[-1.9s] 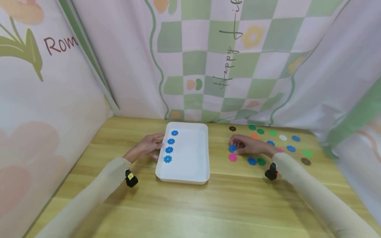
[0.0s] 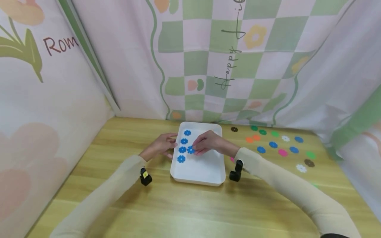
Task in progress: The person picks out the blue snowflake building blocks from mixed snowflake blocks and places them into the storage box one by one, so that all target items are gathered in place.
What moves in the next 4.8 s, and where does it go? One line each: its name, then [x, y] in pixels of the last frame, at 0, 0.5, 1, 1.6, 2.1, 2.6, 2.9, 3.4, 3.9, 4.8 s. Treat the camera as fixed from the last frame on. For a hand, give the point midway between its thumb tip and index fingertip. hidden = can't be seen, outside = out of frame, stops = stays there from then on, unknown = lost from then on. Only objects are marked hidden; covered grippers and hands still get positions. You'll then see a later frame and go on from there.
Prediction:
blue snowflake block: [191, 150] [184, 160] [180, 170] stops
right hand: [201, 147] [192, 156] [189, 165] [193, 156] [210, 140] [231, 133] [244, 133] [262, 138] [270, 144] [269, 148]

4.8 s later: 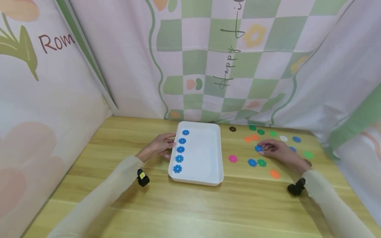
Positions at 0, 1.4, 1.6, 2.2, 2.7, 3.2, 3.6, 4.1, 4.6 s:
blue snowflake block: [259, 149] [252, 139] [241, 136] [207, 133] [197, 133] stops
right hand: [267, 148] [259, 138] [249, 136] [218, 131] [207, 132] [205, 133] [207, 128] [219, 125] [237, 129]

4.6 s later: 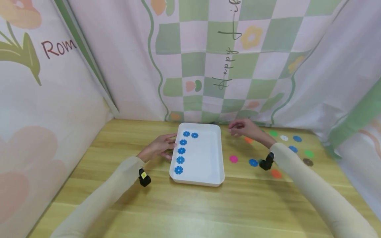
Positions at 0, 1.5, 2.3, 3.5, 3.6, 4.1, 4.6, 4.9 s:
blue snowflake block: [254, 163] [254, 163] [252, 161] [215, 138] [210, 138] [197, 139] [194, 142] [194, 143]
right hand: [237, 129] [259, 161] [258, 162] [224, 135] [221, 135] [207, 137] [204, 141] [205, 141]

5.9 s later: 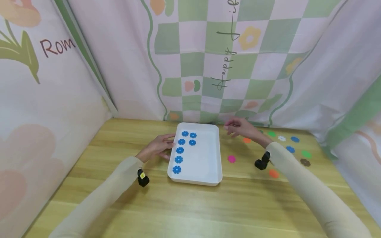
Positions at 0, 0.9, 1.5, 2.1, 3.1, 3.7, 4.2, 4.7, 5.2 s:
blue snowflake block: [269, 144] [269, 144] [269, 144] [269, 144] [271, 143] [262, 140] [229, 137] [200, 143] [191, 150]
right hand: [233, 127] [267, 134] [275, 141] [275, 143] [276, 145] [267, 137] [239, 136] [210, 142] [202, 149]

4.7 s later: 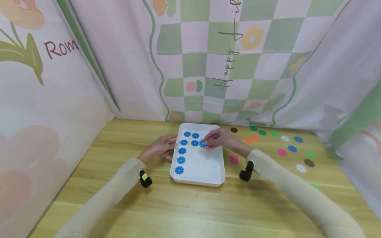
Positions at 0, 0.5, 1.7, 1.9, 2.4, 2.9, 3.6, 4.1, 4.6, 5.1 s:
blue snowflake block: [202, 143] [194, 151] stops
blue snowflake block: [292, 149] [292, 149] [292, 149] [292, 149] [292, 149] [292, 149] [291, 147] [290, 147] [287, 143] [260, 134]
right hand: [213, 142] [204, 150] [237, 135] [246, 134] [283, 135] [301, 142] [301, 146] [301, 147] [299, 142] [273, 133]

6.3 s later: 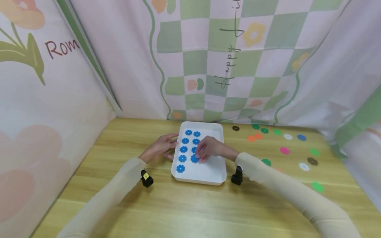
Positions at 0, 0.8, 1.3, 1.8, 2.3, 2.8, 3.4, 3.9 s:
right hand: [204, 155] [212, 144] [261, 126] [289, 129] [308, 134] [309, 138] [310, 140] [312, 140]

